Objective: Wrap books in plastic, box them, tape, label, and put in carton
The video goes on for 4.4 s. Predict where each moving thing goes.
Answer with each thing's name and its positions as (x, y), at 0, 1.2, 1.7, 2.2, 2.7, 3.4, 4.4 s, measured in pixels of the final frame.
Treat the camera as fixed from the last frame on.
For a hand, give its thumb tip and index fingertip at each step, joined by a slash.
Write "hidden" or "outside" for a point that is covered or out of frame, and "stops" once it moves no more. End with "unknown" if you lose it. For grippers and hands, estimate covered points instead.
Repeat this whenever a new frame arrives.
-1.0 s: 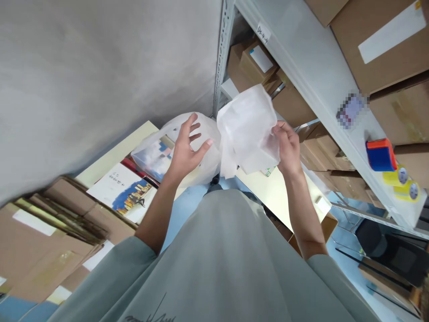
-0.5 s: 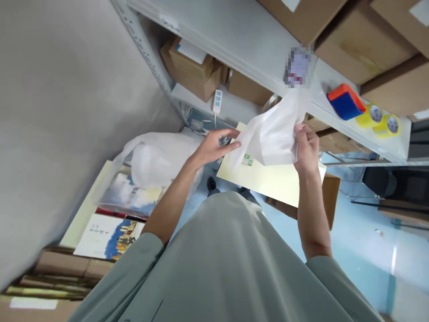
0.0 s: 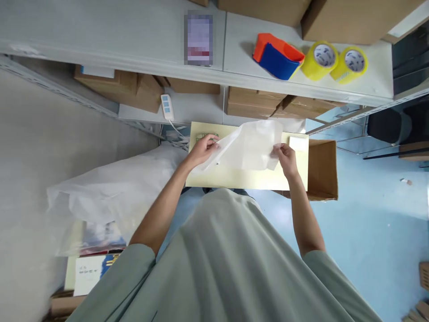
white translucent wrapping sheet: (247, 147) (263, 164) (257, 159) (255, 156) (248, 154) (252, 152) (252, 152)
left hand: (219, 144)/(219, 142) (237, 157)/(230, 154) (227, 148)/(225, 148) (225, 147)/(223, 146) (219, 145)/(219, 142) (250, 170)/(239, 150) (205, 157)/(198, 149)
right hand: (273, 145)/(274, 149) (282, 166)/(282, 168) (281, 164)/(281, 164) (230, 155)/(233, 147) (260, 160)/(266, 152) (252, 161)/(254, 151) (221, 156)/(222, 155)

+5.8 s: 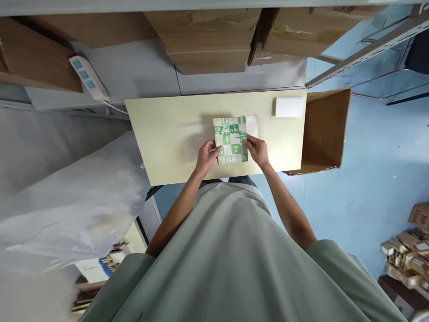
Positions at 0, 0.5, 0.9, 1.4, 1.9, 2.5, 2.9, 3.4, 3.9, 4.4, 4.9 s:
white translucent wrapping sheet: (206, 136) (206, 136) (206, 136) (206, 136) (215, 138) (213, 143) (213, 143) (238, 134) (240, 135) (237, 137) (232, 138)
green and white checkered book: (231, 140) (241, 138) (236, 137) (234, 139) (233, 139) (233, 137) (233, 137) (233, 137) (233, 137) (233, 137) (230, 139)
left hand: (223, 146)/(218, 145) (230, 142)/(229, 143) (227, 141)/(224, 142) (224, 142)/(222, 142) (222, 145)/(222, 144) (194, 149)/(181, 147) (197, 148)/(193, 150) (246, 143)/(242, 145) (245, 145)/(244, 138) (246, 151)/(245, 139) (241, 150)/(237, 140)
right hand: (242, 139)/(240, 134) (253, 137)/(250, 133) (247, 136)/(245, 132) (255, 134)/(257, 131) (253, 134)/(254, 139) (239, 139)/(238, 140) (239, 140)/(239, 140) (244, 137)/(244, 141) (248, 139)/(252, 150) (249, 138)/(250, 146) (242, 144)/(247, 149)

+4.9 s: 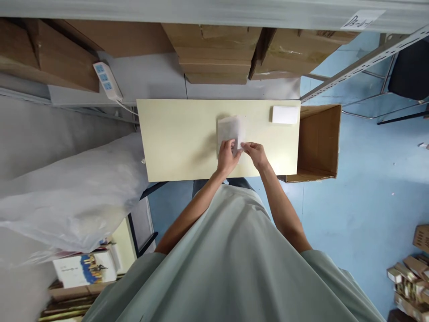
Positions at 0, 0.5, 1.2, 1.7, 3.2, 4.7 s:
white translucent wrapping sheet: (230, 133) (210, 136) (174, 136) (153, 127) (158, 132) (158, 132)
green and white checkered book: (229, 136) (207, 137) (171, 137) (151, 128) (159, 132) (159, 132)
left hand: (239, 150)/(236, 141) (207, 149)/(206, 135) (164, 147)/(165, 136) (144, 143)/(146, 132) (117, 321)/outside outside
right hand: (240, 143)/(244, 149) (218, 139)/(222, 135) (184, 142)/(187, 130) (170, 139)/(172, 124) (118, 310)/(126, 290) outside

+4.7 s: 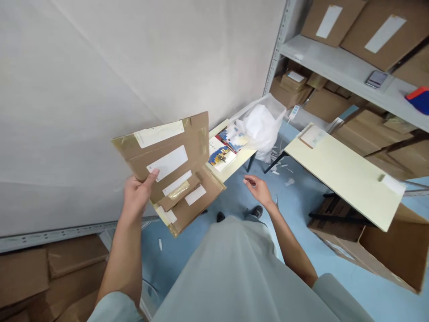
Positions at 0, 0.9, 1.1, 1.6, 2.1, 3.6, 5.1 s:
small cardboard box with white labels: (168, 161) (355, 171) (362, 166) (370, 153) (381, 151) (372, 151) (367, 153)
left hand: (161, 168)/(158, 173) (339, 160)/(324, 156) (346, 155)/(332, 152) (345, 145)/(340, 142) (354, 141)/(353, 144) (362, 143)/(346, 145) (350, 148)/(346, 147)
right hand: (242, 180)/(241, 178) (380, 193)/(371, 194) (385, 189)/(376, 191) (388, 171)/(389, 172) (394, 165)/(384, 164) (391, 155)/(378, 156) (382, 162)/(377, 165)

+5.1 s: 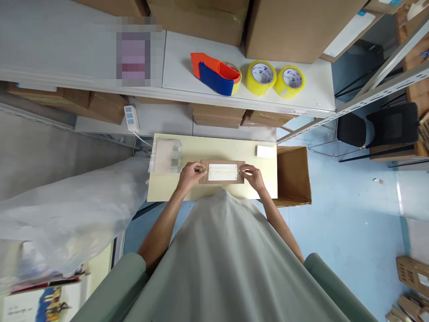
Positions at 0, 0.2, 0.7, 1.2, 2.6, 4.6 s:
small cardboard box with white labels: (222, 173) (223, 172) (220, 174) (220, 174) (202, 174) (225, 168)
orange and blue tape dispenser: (216, 74) (216, 74) (216, 74) (210, 74) (207, 171) (192, 172)
left hand: (206, 172)/(204, 169) (206, 172)/(205, 169) (204, 151)/(206, 149) (187, 104)/(198, 100) (161, 174)/(167, 168) (204, 169)/(206, 172)
right hand: (240, 172)/(240, 172) (239, 171)/(240, 171) (245, 155)/(245, 149) (211, 82)/(219, 71) (200, 185)/(213, 167) (181, 172)/(208, 174)

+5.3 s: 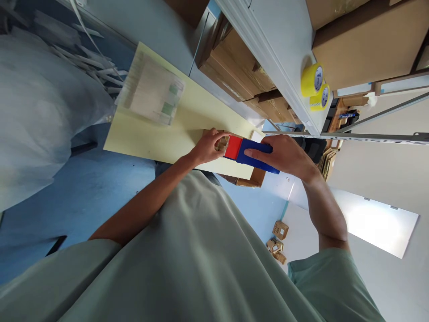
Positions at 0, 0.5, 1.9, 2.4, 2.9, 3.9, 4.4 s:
small cardboard box with white labels: (217, 142) (218, 144) (232, 146) stops
orange and blue tape dispenser: (251, 152) (253, 157) (252, 151) (264, 155) (264, 158) (273, 148) (305, 56)
left hand: (222, 152)/(230, 138) (219, 149)/(224, 141) (228, 165)/(239, 137) (225, 158)/(237, 138) (223, 160)/(238, 138) (237, 157)/(249, 134) (287, 106)/(313, 72)
right hand: (243, 150)/(261, 157) (245, 153)/(264, 160) (252, 151)/(252, 148) (264, 154)/(264, 153) (262, 157)/(264, 157) (272, 149)/(273, 153) (300, 71)/(306, 64)

